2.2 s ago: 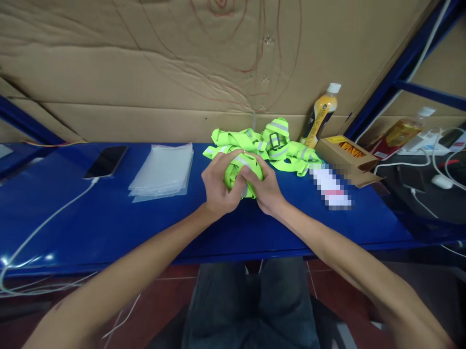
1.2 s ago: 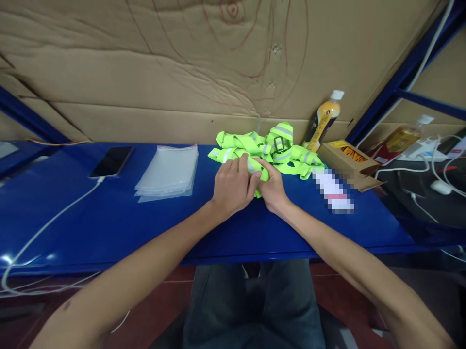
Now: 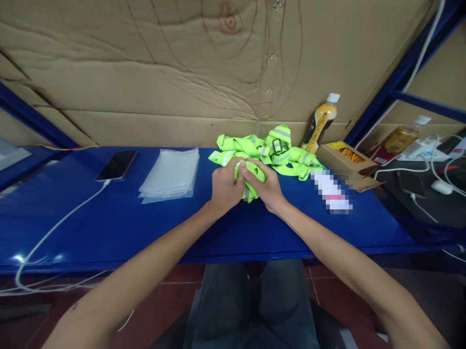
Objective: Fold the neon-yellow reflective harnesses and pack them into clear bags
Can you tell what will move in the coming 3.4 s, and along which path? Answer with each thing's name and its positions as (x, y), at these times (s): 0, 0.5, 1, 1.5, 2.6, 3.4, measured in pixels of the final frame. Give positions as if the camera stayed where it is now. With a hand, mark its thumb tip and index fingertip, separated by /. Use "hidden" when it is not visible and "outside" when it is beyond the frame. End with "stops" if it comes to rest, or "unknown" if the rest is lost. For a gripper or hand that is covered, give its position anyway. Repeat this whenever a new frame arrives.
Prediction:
left hand: (244, 163)/(247, 163) (254, 185)/(250, 146) (264, 197)/(268, 155) (260, 195)/(264, 161) (262, 183)/(261, 163) (248, 165)/(243, 179)
right hand: (241, 169)/(243, 161) (236, 180)/(241, 165) (238, 181)/(242, 165) (241, 179)/(246, 165) (254, 162)/(260, 171) (242, 171)/(255, 180)

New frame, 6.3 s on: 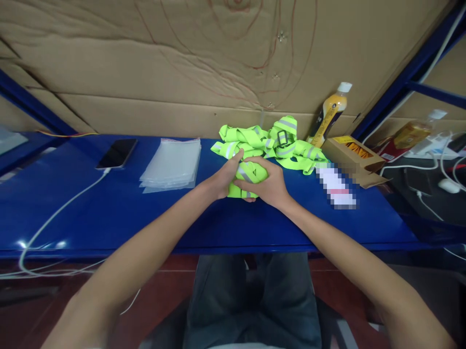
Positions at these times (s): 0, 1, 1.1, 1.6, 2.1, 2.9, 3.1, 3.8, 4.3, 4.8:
folded neon-yellow reflective harness: (248, 178) (259, 172) (257, 175) (257, 177) (255, 171) (255, 172) (259, 168) (253, 179) (262, 169) (261, 176)
clear plastic zip bag: (173, 162) (173, 162) (173, 162) (173, 162) (173, 162) (203, 126) (209, 144) (235, 157) (230, 141) (224, 146)
left hand: (249, 145)/(263, 170) (252, 147)/(260, 154) (258, 154)/(266, 158) (263, 163)/(263, 153) (213, 136)/(201, 136) (207, 122)/(200, 134) (214, 119)/(208, 138) (245, 157)/(240, 153) (247, 157)/(245, 162) (248, 166)/(239, 161)
right hand: (235, 183)/(241, 164) (246, 165)/(257, 158) (244, 169)/(251, 161) (242, 172)/(249, 161) (248, 169)/(258, 157) (248, 168)/(257, 157) (254, 162)/(261, 151) (245, 178)/(250, 162) (263, 158)/(264, 151) (260, 165)/(255, 155)

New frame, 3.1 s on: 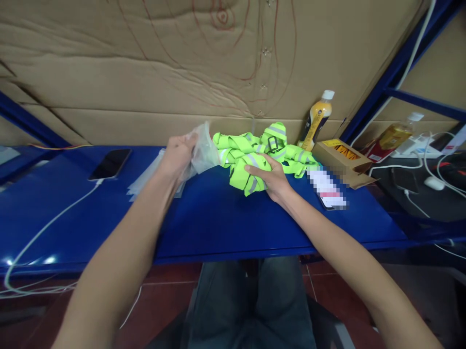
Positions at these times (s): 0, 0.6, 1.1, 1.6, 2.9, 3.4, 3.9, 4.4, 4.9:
folded neon-yellow reflective harness: (249, 174) (243, 185) (253, 174) (251, 182) (256, 173) (255, 173) (255, 174) (251, 179) (252, 180)
clear plastic zip bag: (199, 152) (225, 164) (219, 149) (213, 154) (218, 137) (220, 136) (224, 135) (212, 145) (216, 154)
left hand: (205, 128)/(199, 147) (236, 164)/(232, 160) (237, 163)/(236, 168) (239, 172)/(231, 168) (247, 169)/(237, 154) (245, 166)/(241, 153) (245, 165)/(242, 154) (236, 167)/(232, 168) (238, 168)/(227, 175)
right hand: (244, 168)/(252, 157) (235, 184)/(241, 168) (251, 164)/(254, 157) (249, 171)/(245, 162) (256, 161)/(252, 154) (256, 161)/(253, 156) (255, 162)/(252, 157) (249, 168)/(246, 161) (249, 170)/(248, 162)

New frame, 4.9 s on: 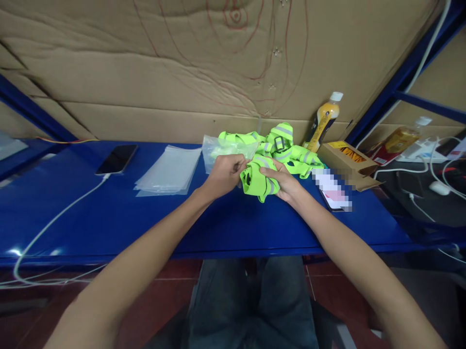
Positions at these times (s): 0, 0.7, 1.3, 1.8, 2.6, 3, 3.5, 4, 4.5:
folded neon-yellow reflective harness: (259, 178) (260, 171) (260, 170) (264, 167) (269, 161) (269, 164) (270, 163) (262, 169) (262, 167)
clear plastic zip bag: (226, 151) (232, 148) (217, 154) (215, 165) (228, 125) (231, 174) (230, 176) (225, 180) (222, 173)
left hand: (246, 166)/(234, 173) (241, 168)/(238, 168) (239, 167)/(238, 166) (251, 162)/(245, 166) (246, 170)/(253, 155) (251, 184)/(255, 154) (259, 191)/(255, 149) (256, 188)/(258, 146) (254, 185)/(250, 148)
right hand: (258, 169)/(255, 161) (253, 166)/(262, 155) (255, 164)/(263, 154) (256, 163)/(265, 154) (263, 156)/(273, 147) (261, 158)/(272, 151) (264, 153)/(275, 149) (254, 164)/(264, 154) (255, 162)/(265, 153)

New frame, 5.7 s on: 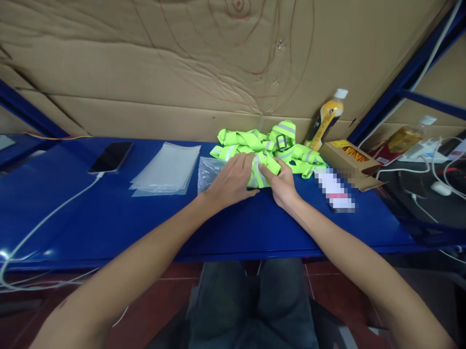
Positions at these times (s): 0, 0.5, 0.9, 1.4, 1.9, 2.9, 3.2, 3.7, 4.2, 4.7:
folded neon-yellow reflective harness: (260, 170) (256, 178) (253, 169) (255, 170) (247, 175) (232, 179) (238, 188) (247, 177) (252, 175) (252, 176)
clear plastic zip bag: (226, 174) (226, 180) (231, 175) (228, 174) (231, 176) (231, 182) (238, 184) (247, 169) (252, 168) (252, 169)
left hand: (254, 187)/(257, 158) (250, 190)/(258, 164) (252, 187)/(251, 155) (256, 191)/(255, 146) (248, 190)/(246, 168) (259, 175)/(252, 142) (257, 174)/(254, 172) (249, 141)/(249, 147) (242, 137)/(240, 144) (242, 139)/(242, 148)
right hand: (254, 165)/(264, 161) (248, 174)/(253, 176) (249, 184)/(250, 160) (248, 182)/(255, 164) (248, 180)/(256, 180) (244, 176)/(247, 177) (254, 162)/(256, 166) (265, 151)/(263, 154) (276, 144)/(272, 148) (274, 145)/(272, 149)

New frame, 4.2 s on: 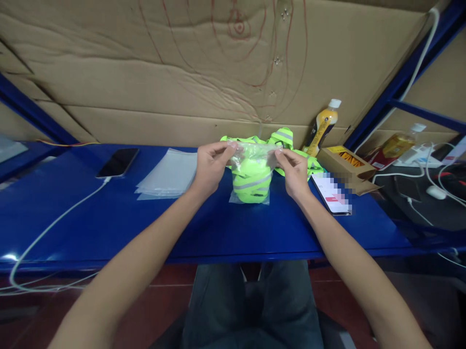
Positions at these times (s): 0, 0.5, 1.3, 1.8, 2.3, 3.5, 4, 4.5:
folded neon-yellow reflective harness: (252, 179) (252, 180) (253, 185) (255, 183) (256, 186) (305, 136) (348, 123) (303, 139)
clear plastic zip bag: (252, 173) (252, 174) (253, 179) (255, 178) (256, 180) (318, 124) (373, 108) (302, 134)
pile of neon-yellow reflective harnesses: (274, 148) (274, 148) (274, 148) (274, 148) (274, 148) (274, 148) (264, 152) (242, 152)
left hand: (242, 144)/(241, 150) (243, 146)/(243, 153) (254, 156)/(249, 158) (248, 149)/(246, 156) (255, 156)/(249, 162) (258, 159)/(255, 149) (302, 172)/(305, 160) (262, 172)/(274, 165)
right hand: (274, 150)/(271, 154) (272, 151)/(270, 155) (265, 156)/(263, 159) (268, 153)/(265, 159) (262, 157)/(263, 161) (296, 140)/(306, 132) (345, 130)/(361, 121) (296, 141)/(311, 132)

